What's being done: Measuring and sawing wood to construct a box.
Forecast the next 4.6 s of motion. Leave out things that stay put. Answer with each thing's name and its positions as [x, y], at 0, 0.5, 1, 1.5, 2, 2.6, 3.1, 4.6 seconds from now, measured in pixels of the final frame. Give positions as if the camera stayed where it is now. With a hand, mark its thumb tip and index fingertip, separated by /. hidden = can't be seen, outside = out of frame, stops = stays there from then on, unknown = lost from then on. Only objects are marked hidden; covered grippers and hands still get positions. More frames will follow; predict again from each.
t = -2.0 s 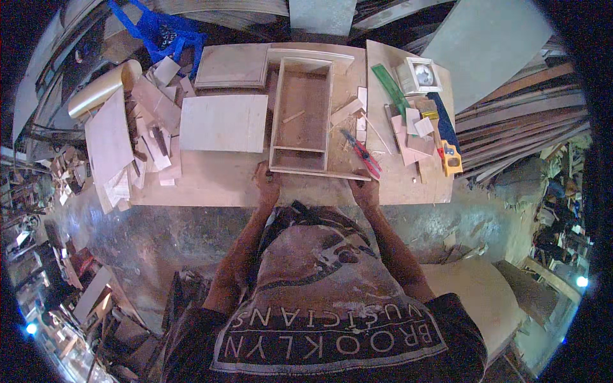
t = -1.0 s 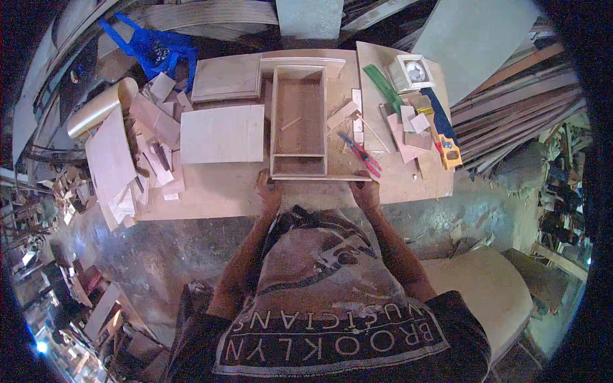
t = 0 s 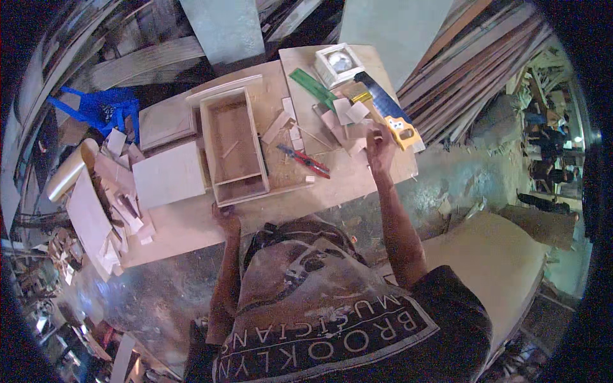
small rectangular plywood panel: [265, 197] [272, 199] [276, 196] [278, 200] [276, 197] [279, 189] [283, 186] [276, 195]
slim dark pen-like tool: [375, 135] [275, 138] [281, 146] [279, 160] [282, 145] [290, 137] [302, 132] [288, 156]
left hand: [234, 203]/[229, 197] [236, 203]/[231, 197] [244, 194]/[233, 196] [251, 201]/[248, 199] [237, 206]/[247, 196] [254, 193]/[254, 189] [266, 192]/[258, 186] [248, 197]/[247, 195]
right hand: [371, 134]/[375, 128] [271, 148]/[269, 130] [275, 154]/[269, 137] [278, 164]/[279, 157] [278, 158]/[277, 144] [290, 150]/[298, 143] [297, 143]/[299, 145] [282, 169]/[283, 168]

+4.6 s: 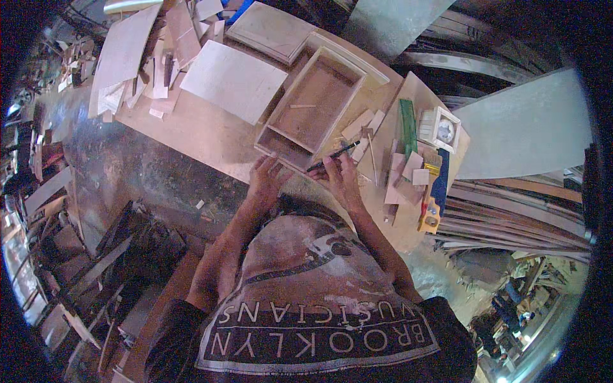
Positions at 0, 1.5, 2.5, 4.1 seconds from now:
small rectangular plywood panel: [299, 174] [297, 191] [228, 142] [212, 136]
green plastic ruler: [408, 125] [408, 125] [408, 125] [430, 121]
slim dark pen-like tool: [338, 153] [372, 183] [268, 157] hidden
left hand: [274, 156]/[272, 152] [262, 174]/[264, 167] [193, 142]/[190, 131] [192, 156]/[191, 139]
right hand: [325, 160]/[324, 158] [362, 187]/[359, 189] [258, 165]/[264, 162] [417, 129]/[436, 125]

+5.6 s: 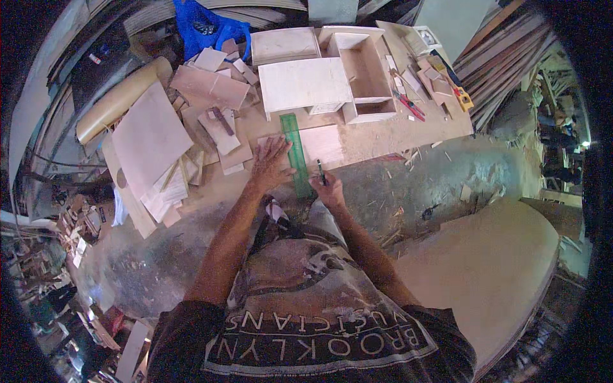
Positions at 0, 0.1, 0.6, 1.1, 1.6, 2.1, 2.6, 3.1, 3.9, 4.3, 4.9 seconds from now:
slim dark pen-like tool: [321, 172] [323, 173] [325, 173] [326, 168] [321, 176] [318, 167] [315, 138] [312, 140] [319, 171] [320, 172] [314, 140]
right hand: [313, 180]/[316, 175] [312, 180]/[316, 173] [318, 176]/[317, 175] [322, 166]/[321, 162] [319, 176]/[317, 168] [315, 166]/[312, 160] [313, 138]/[310, 129] [310, 141]/[307, 132] [316, 173]/[314, 166] [317, 173]/[315, 164] [311, 142]/[308, 135]

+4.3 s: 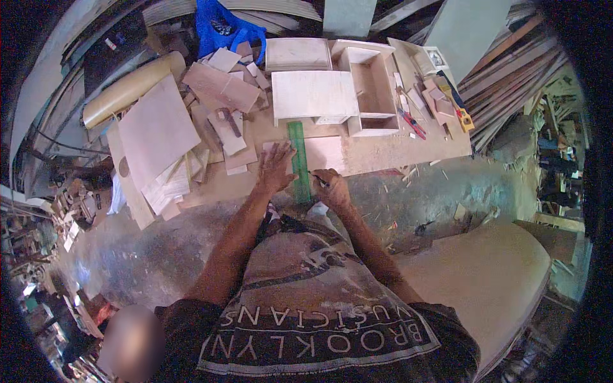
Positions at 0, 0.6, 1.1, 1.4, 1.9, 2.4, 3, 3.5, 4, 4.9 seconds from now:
slim dark pen-like tool: [320, 180] [316, 149] [316, 148] [317, 157] [321, 168] [315, 149] [334, 193] [332, 188] [314, 187] [321, 161]
right hand: [317, 181]/[315, 172] [313, 150]/[310, 143] [312, 149]/[310, 140] [313, 158]/[310, 150] [318, 171]/[315, 163] [311, 150]/[309, 141] [326, 199]/[327, 201] [326, 194]/[324, 200] [310, 188]/[315, 193] [316, 162]/[316, 150]

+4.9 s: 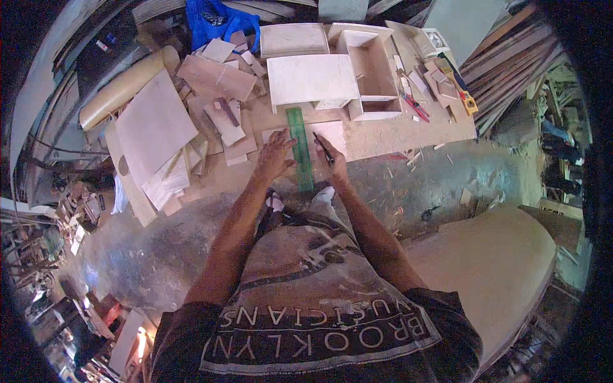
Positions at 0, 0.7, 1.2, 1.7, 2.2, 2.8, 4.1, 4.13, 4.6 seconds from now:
slim dark pen-like tool: [324, 147] [320, 145] [320, 145] [320, 146] [320, 140] [323, 154] [315, 124] [312, 122] [332, 184]
right hand: [319, 148]/[319, 137] [313, 146]/[313, 135] [313, 145]/[313, 135] [314, 146]/[313, 136] [314, 140]/[312, 132] [316, 156]/[314, 149] [309, 125]/[311, 121] [306, 126]/[307, 122] [330, 187]/[329, 182]

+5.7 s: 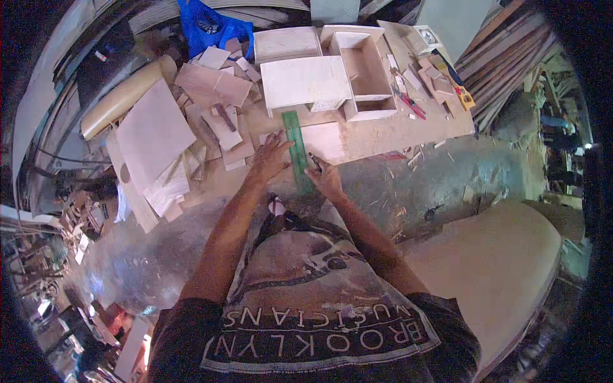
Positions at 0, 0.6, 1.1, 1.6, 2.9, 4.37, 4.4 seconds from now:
slim dark pen-like tool: [316, 164] [315, 165] [316, 165] [315, 165] [323, 167] [315, 139] [316, 144]
right hand: [309, 170]/[314, 156] [310, 171]/[311, 157] [310, 171]/[310, 157] [310, 171]/[310, 157] [313, 164]/[313, 153] [308, 140]/[308, 136] [310, 145]/[309, 141]

